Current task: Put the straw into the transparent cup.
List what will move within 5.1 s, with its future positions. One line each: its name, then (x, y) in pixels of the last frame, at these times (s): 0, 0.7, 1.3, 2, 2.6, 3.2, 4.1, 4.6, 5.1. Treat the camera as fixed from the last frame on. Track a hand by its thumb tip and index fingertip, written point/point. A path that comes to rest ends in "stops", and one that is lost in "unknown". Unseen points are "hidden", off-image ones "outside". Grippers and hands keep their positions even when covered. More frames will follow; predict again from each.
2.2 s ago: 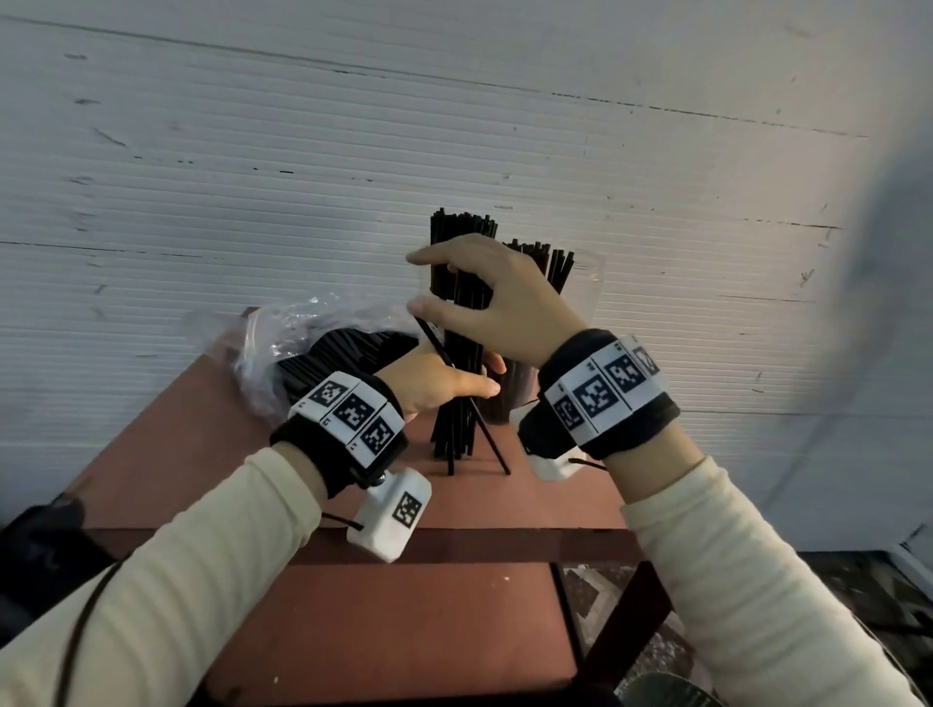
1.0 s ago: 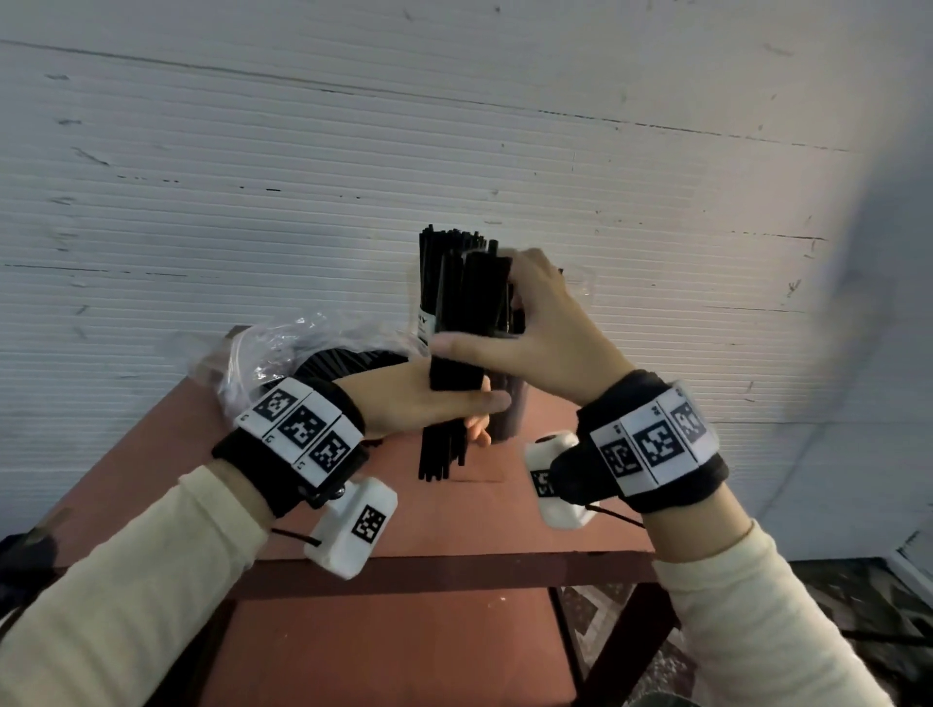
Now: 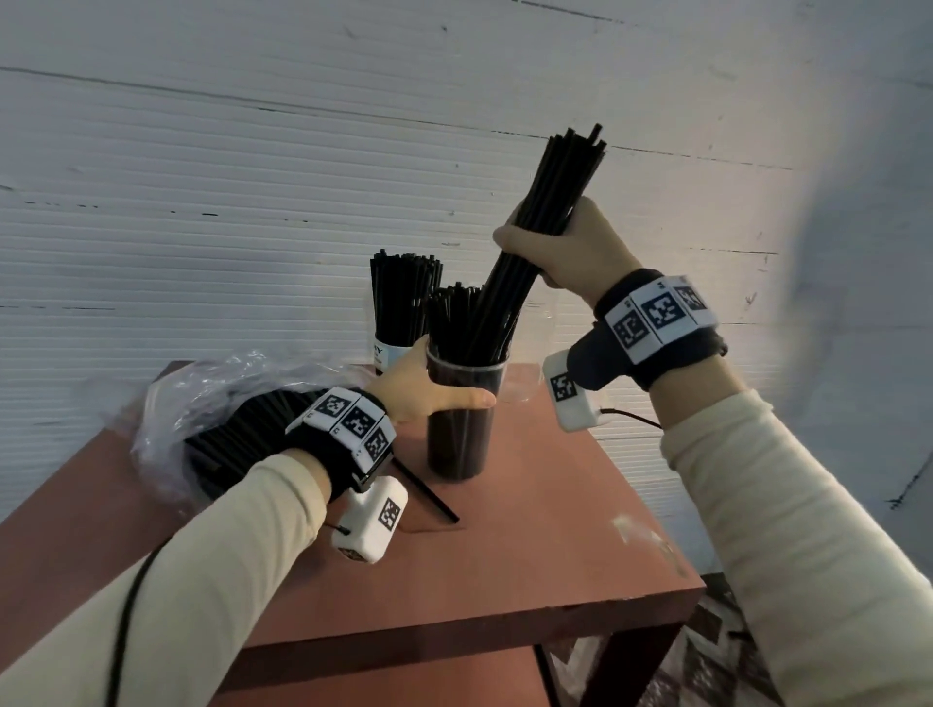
single black straw: (420, 485) (420, 485) (420, 485) (398, 488) (388, 501) (458, 266) hidden hidden hidden
transparent plastic cup: (462, 417) (461, 419) (461, 421) (440, 434) stops
left hand: (500, 403)/(470, 349) (498, 401)/(471, 349) (498, 396)/(459, 344) (237, 368)/(256, 338) (207, 405)/(262, 372) (227, 381)/(268, 352) (243, 378)/(279, 355) (212, 387)/(241, 392) (162, 390)/(224, 367)
right hand: (495, 237)/(514, 254) (445, 292)/(428, 264) (446, 295)/(443, 257) (395, 510)/(394, 466) (409, 488)/(393, 474) (454, 318)/(447, 310) (455, 306)/(435, 280) (315, 503)/(306, 447) (231, 451)/(232, 420)

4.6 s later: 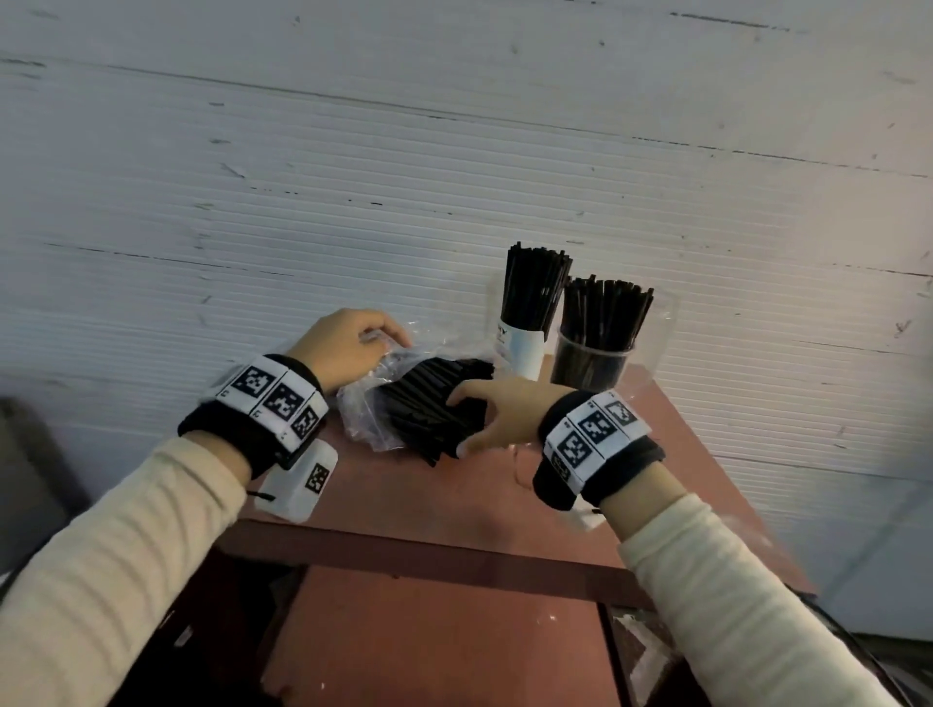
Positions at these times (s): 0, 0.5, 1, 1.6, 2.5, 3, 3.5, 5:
bundle of black straws: hidden hidden (409, 386) (450, 377) (554, 316) (531, 386) (530, 393) (647, 273)
transparent plastic cup: (586, 373) (586, 373) (586, 373) (586, 373) (586, 373) (586, 373) (586, 373) (582, 397)
left hand: (387, 340)/(411, 346) (355, 337)/(398, 326) (360, 344)/(401, 321) (391, 346)/(419, 307) (576, 342)/(571, 342) (568, 410)/(566, 411) (581, 410)/(551, 435) (604, 374)/(579, 312)
right hand: (458, 444)/(449, 400) (393, 394)/(390, 372) (412, 401)/(396, 393) (462, 396)/(434, 387) (597, 251)/(596, 194) (528, 327)/(519, 289) (526, 333)/(529, 285) (613, 260)/(630, 268)

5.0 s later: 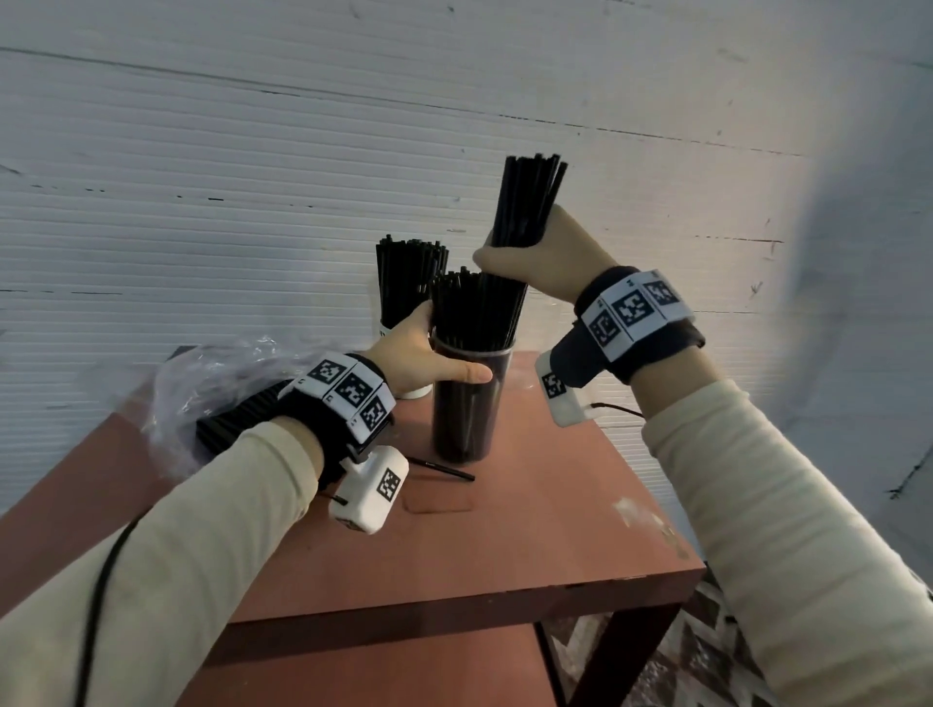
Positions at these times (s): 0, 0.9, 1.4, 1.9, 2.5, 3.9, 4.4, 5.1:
transparent plastic cup: (468, 402) (469, 404) (468, 404) (466, 405) (469, 398) (466, 384) (454, 352) (449, 348)
transparent jar with label: (519, 352) (519, 352) (519, 352) (519, 352) (519, 352) (519, 352) (519, 352) (514, 329)
left hand: (487, 375)/(458, 308) (490, 375)/(459, 319) (487, 373)/(461, 322) (502, 371)/(465, 321) (496, 362)/(455, 315) (270, 372)/(283, 333) (287, 363)/(303, 344) (299, 366)/(318, 343)
right hand: (475, 251)/(498, 258) (481, 279)/(483, 244) (474, 278)/(472, 239) (466, 286)/(454, 265) (480, 295)/(474, 259) (451, 343)/(496, 318) (446, 315)/(490, 295) (508, 309)/(575, 290)

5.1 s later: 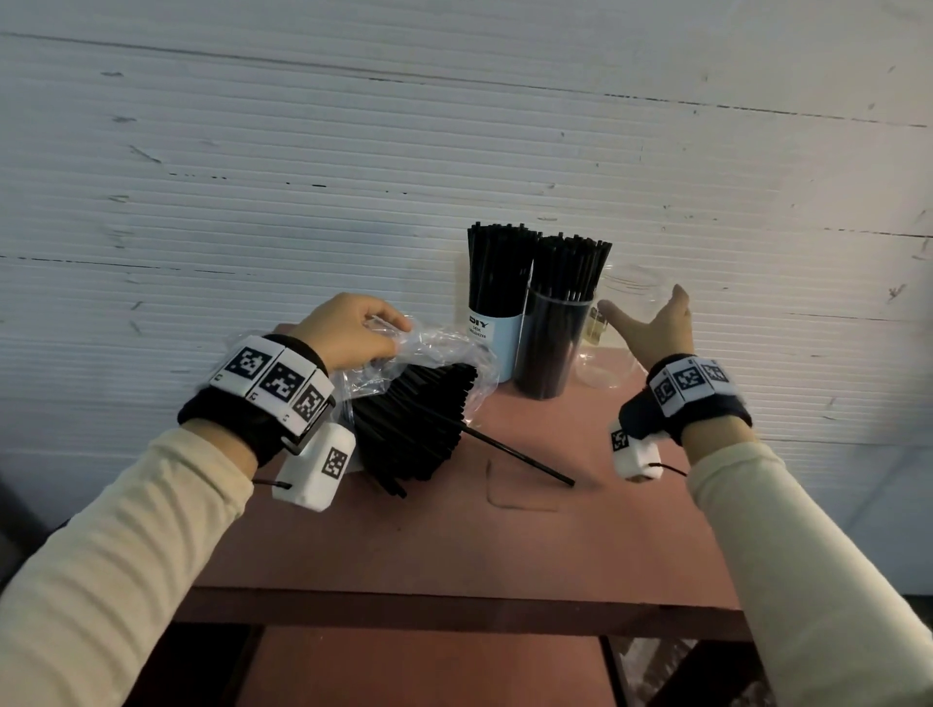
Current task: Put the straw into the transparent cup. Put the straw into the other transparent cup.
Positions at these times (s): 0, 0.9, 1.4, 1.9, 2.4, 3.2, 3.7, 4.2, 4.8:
single black straw: (506, 449) (506, 449) (506, 449) (506, 449) (485, 443) hidden hidden hidden hidden
transparent jar with label: (618, 327) (629, 359) (590, 373) stops
bundle of black straws: hidden hidden hidden hidden hidden (386, 389) (400, 380) (463, 380) (518, 384)
left hand: (393, 351)/(412, 329) (403, 354)/(425, 333) (367, 364)/(402, 339) (355, 368)/(397, 344) (348, 368)/(389, 344) (347, 343)/(386, 318) (342, 339)/(381, 314) (355, 349)/(383, 315) (488, 393)/(494, 385)
right hand: (603, 304)/(678, 287) (625, 333)/(689, 316) (585, 344)/(651, 322) (497, 390)/(518, 373) (513, 462)/(511, 440) (379, 398)/(361, 367) (400, 388)/(378, 383) (471, 406)/(445, 396) (520, 425)/(494, 356)

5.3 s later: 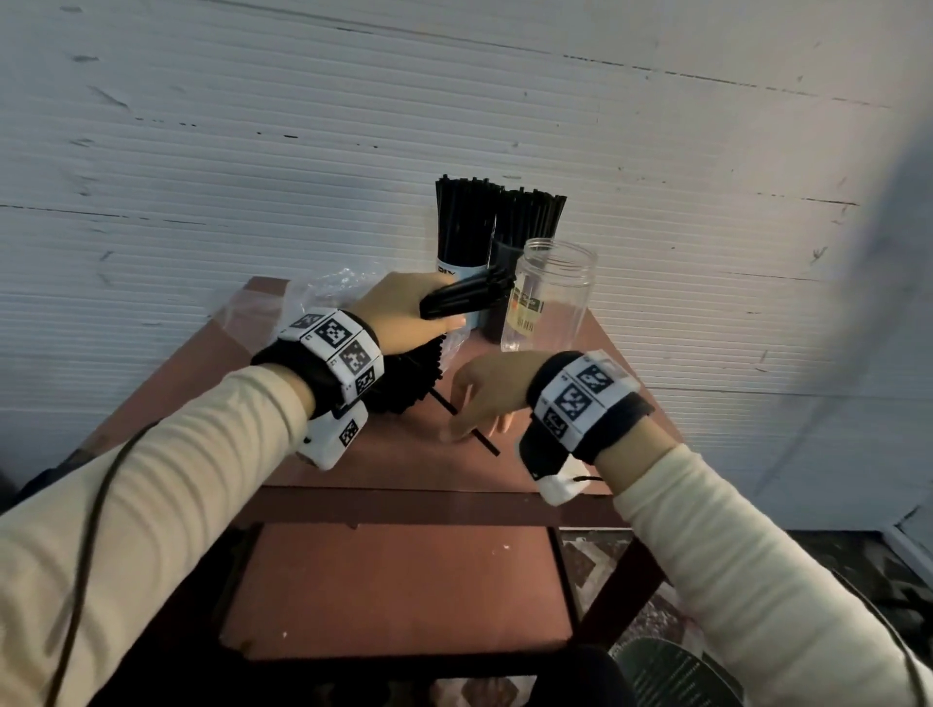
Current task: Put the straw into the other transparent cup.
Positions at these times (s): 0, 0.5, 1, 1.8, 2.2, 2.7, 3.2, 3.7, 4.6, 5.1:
transparent jar with label: (547, 303) (547, 303) (547, 303) (547, 303) (547, 303) (547, 303) (552, 312) (546, 329) (526, 319) (526, 319)
bundle of black straws: (455, 297) (454, 277) (496, 294) (498, 334) (524, 319) (691, 148) (636, 165) (550, 283) (519, 295) (519, 295)
left hand: (460, 315)/(451, 313) (465, 297)/(459, 294) (541, 303)/(533, 301) (542, 361)/(522, 373) (546, 372)/(542, 383) (605, 277)/(561, 197) (580, 303)/(536, 233) (564, 322)/(528, 247) (375, 260)/(392, 233) (303, 298)/(346, 280)
right hand: (442, 435)/(459, 418) (494, 287)/(502, 285) (524, 137)/(522, 77) (472, 268)/(492, 215) (489, 313)/(498, 282) (636, 143)/(647, 142) (604, 153)/(618, 171) (532, 259)/(548, 264) (402, 297)/(400, 303) (354, 362)/(351, 339)

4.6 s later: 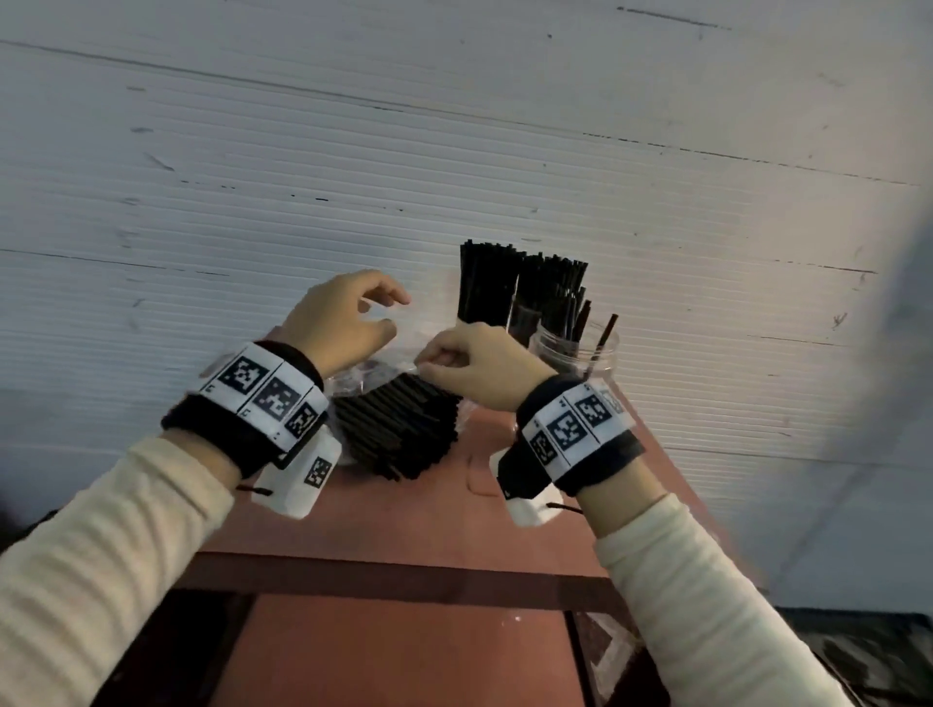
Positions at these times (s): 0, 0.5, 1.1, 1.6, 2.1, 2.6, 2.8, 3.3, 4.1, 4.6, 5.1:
transparent jar with label: (570, 364) (570, 364) (570, 364) (570, 364) (570, 364) (570, 364) (570, 364) (568, 379) (566, 398) stops
bundle of black straws: hidden (375, 405) (374, 392) (423, 390) (479, 359) (477, 415) (484, 393) (562, 383) (620, 297) (575, 359) (575, 359)
left hand: (397, 324)/(415, 299) (324, 359)/(367, 342) (303, 343)/(354, 320) (403, 399)/(418, 340) (510, 378)/(495, 384) (520, 449)/(510, 444) (524, 425)/(514, 442) (593, 455)/(580, 437) (599, 386)/(550, 325) stops
right hand: (423, 363)/(420, 367) (370, 422)/(368, 397) (377, 405)/(351, 389) (452, 410)/(421, 391) (495, 267)/(495, 220) (450, 344)/(445, 334) (458, 343)/(464, 284) (517, 371)/(536, 374) (581, 287)/(605, 297) (566, 272)/(579, 218) (555, 278)/(552, 290)

